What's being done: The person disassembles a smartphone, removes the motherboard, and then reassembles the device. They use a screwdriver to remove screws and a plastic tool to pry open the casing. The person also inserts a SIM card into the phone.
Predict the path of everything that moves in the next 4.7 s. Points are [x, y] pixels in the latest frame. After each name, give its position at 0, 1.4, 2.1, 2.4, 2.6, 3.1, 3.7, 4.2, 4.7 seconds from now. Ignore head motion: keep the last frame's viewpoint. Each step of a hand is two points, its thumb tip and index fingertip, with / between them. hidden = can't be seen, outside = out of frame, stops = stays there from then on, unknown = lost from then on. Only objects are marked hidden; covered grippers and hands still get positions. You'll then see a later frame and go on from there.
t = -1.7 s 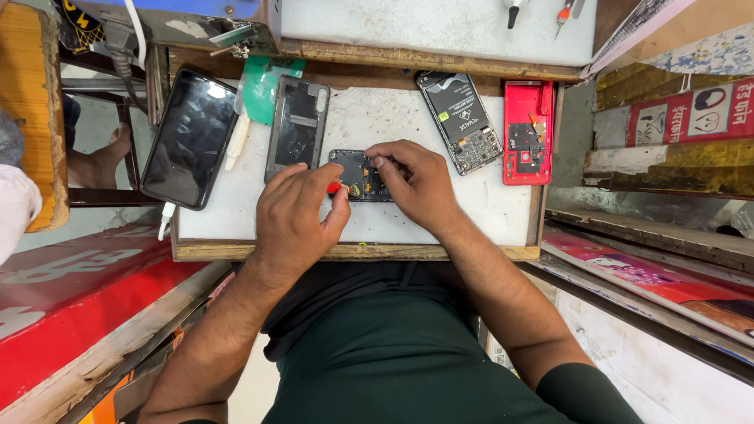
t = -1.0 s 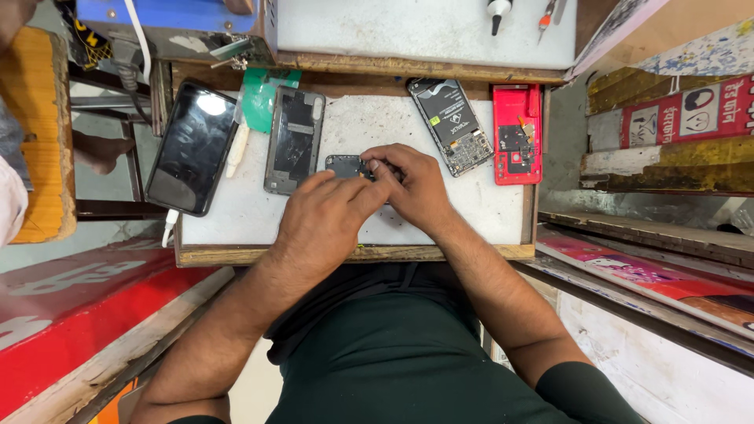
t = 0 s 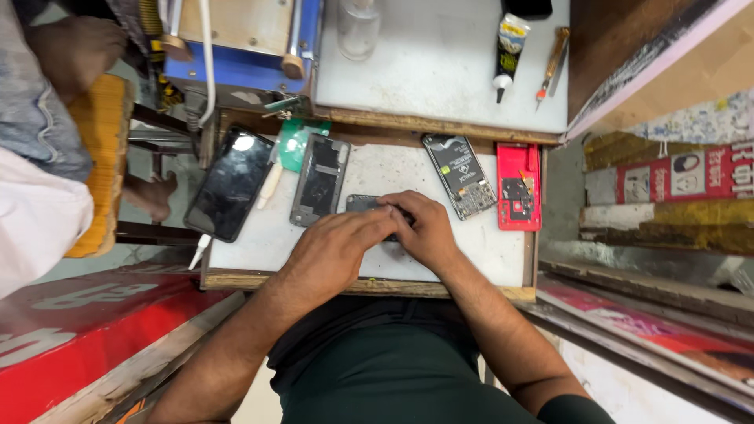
red-handled screwdriver: hidden [340, 217] [253, 205] [308, 225] [317, 223] hidden hidden hidden [317, 217]
left hand: [369, 234]/[387, 216] [350, 220]/[340, 199] [265, 199]/[235, 183] [319, 225]/[303, 205] [331, 225]/[316, 205] [350, 231]/[359, 211] [353, 231]/[367, 214] [351, 225]/[360, 207] [334, 220]/[320, 199]
right hand: [388, 208]/[382, 199] [378, 208]/[367, 199] [312, 200]/[307, 185] [368, 207]/[364, 199] [369, 209]/[365, 201] [370, 211]/[366, 203] [368, 210]/[366, 202] [371, 208]/[369, 200] [366, 218]/[364, 208]

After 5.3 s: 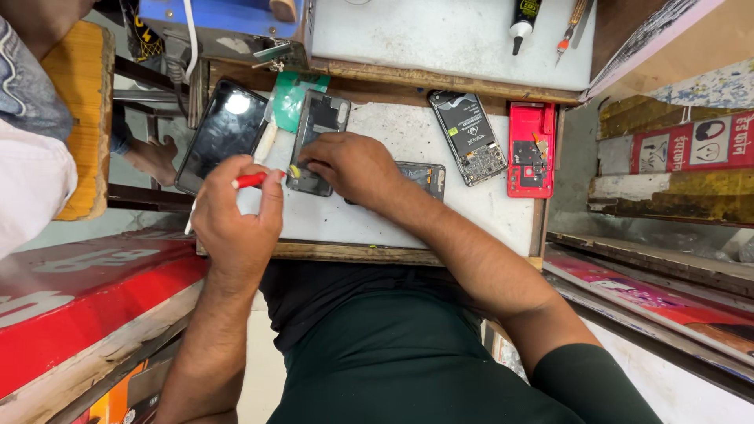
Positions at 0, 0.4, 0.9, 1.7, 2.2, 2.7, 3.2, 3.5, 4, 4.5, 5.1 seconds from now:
red-handled screwdriver: [262, 178] [312, 192] hidden hidden hidden hidden hidden hidden [325, 206] [328, 201] [329, 199]
left hand: [281, 172]/[250, 156] [328, 194]/[311, 173] [348, 203]/[348, 186] [337, 196]/[352, 180] [342, 195]/[352, 176] [334, 201]/[342, 179] [339, 211]/[346, 192] [346, 214]/[336, 192] [340, 208]/[323, 188] [343, 202]/[327, 182] [343, 199]/[329, 180]
right hand: [308, 167]/[301, 156] [371, 168]/[359, 159] [376, 172]/[364, 163] [378, 171]/[368, 162] [376, 167]/[366, 158] [376, 168]/[366, 159] [382, 180]/[372, 171] [377, 191]/[370, 182] [373, 206]/[365, 195] [375, 198]/[367, 190] [375, 196]/[365, 187]

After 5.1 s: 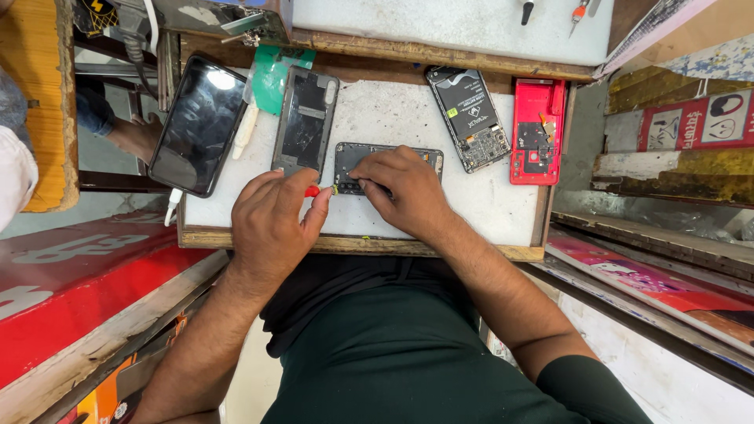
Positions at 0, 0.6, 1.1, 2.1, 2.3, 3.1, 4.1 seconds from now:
red-handled screwdriver: [313, 191] hidden hidden [263, 185] [264, 185] [257, 190] [267, 188]
left hand: [329, 190]/[313, 171] [343, 198]/[341, 181] [334, 201]/[339, 182] [277, 181]/[242, 160] [279, 180]/[244, 161] [271, 186]/[232, 158] [277, 184]/[232, 148]
right hand: [366, 185]/[355, 175] [361, 189]/[354, 176] [359, 197]/[351, 181] [342, 196]/[337, 184] [332, 196]/[330, 181] [338, 196]/[329, 190] [344, 196]/[332, 186]

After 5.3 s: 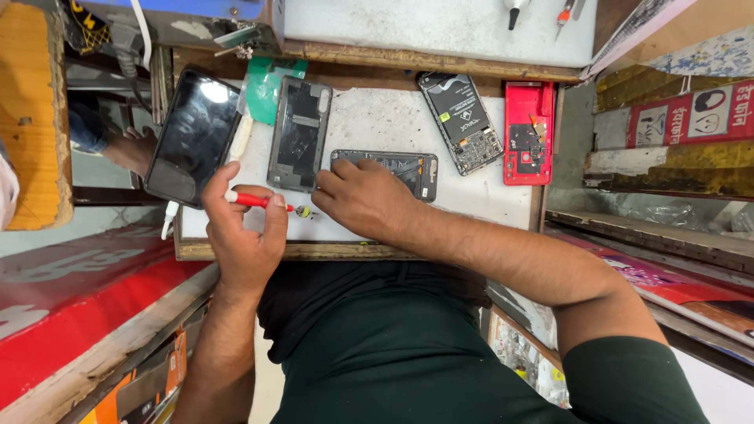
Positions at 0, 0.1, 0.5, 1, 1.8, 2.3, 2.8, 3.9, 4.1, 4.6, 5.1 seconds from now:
red-handled screwdriver: [269, 204] [263, 205] [282, 200] [318, 199] [283, 190] [320, 193] [325, 197] hidden hidden hidden hidden
left hand: [276, 199]/[237, 166] [273, 200]/[230, 167] [311, 194]/[319, 177] [351, 183]/[355, 179] [298, 187]/[272, 142] [339, 190]/[320, 166] [345, 189]/[327, 167] [343, 208]/[357, 193] [342, 210]/[351, 184] [353, 208]/[331, 200] [348, 205]/[341, 181]
right hand: [335, 206]/[329, 197] [335, 198]/[327, 189] [367, 161]/[359, 165] [354, 174]/[356, 174] [372, 149]/[352, 141] [396, 190]/[382, 178] [399, 189]/[384, 178] [375, 196]/[363, 179] [375, 195]/[363, 179] [373, 198]/[362, 184] [381, 200]/[371, 182]

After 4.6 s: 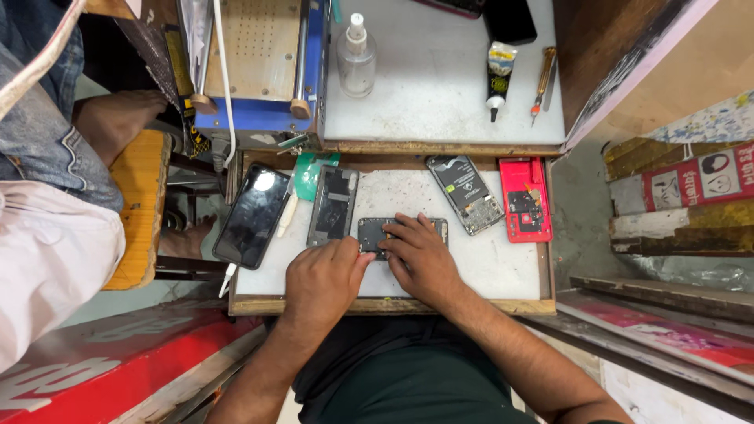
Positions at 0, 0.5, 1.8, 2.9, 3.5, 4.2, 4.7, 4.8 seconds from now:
red-handled screwdriver: hidden hidden [350, 255] [279, 272] [288, 276] stops
opened dark grey smartphone: [402, 238] [402, 238] [402, 238] [402, 238] [406, 241] [399, 219] [411, 226] [413, 226]
black motherboard cover plate: [372, 236] [372, 236] [372, 236] [372, 236] [378, 237] [390, 190] [396, 197] [397, 195]
left hand: [375, 263]/[357, 257] [371, 260]/[365, 240] [358, 257]/[349, 241] [282, 267]/[264, 257] [372, 260]/[359, 243] [381, 224]/[368, 195] [397, 214]/[385, 190] [399, 213]/[385, 188]
right hand: [393, 257]/[383, 245] [400, 258]/[390, 242] [390, 272]/[386, 254] [396, 222]/[379, 208] [413, 266]/[402, 215] [416, 214]/[397, 190] [419, 201]/[390, 211] [419, 200]/[391, 214]

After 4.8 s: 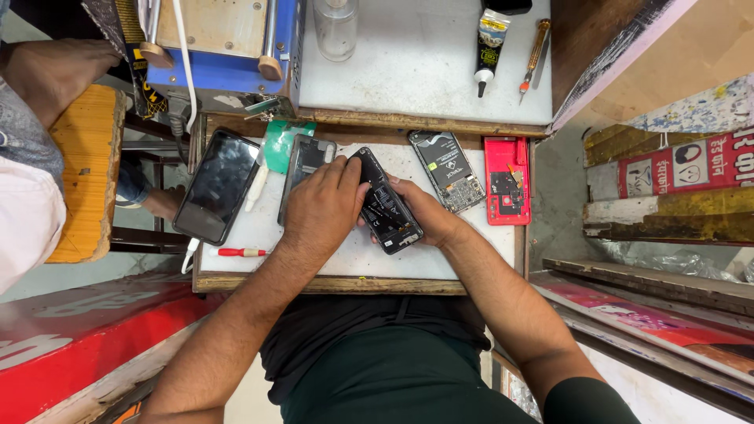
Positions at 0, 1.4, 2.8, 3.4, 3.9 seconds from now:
opened dark grey smartphone: [383, 201] [375, 203] [375, 202] [371, 204] [367, 205]
black motherboard cover plate: [366, 168] [338, 162] [245, 184] [281, 199] [283, 204]
left hand: [367, 187]/[353, 160] [321, 165]/[317, 145] [239, 188]/[236, 178] [277, 203]/[275, 195] [276, 209]/[269, 197]
right hand: [389, 175]/[360, 188] [385, 185]/[349, 168] [386, 176]/[354, 167] [372, 194]/[372, 181] [354, 197]/[353, 191]

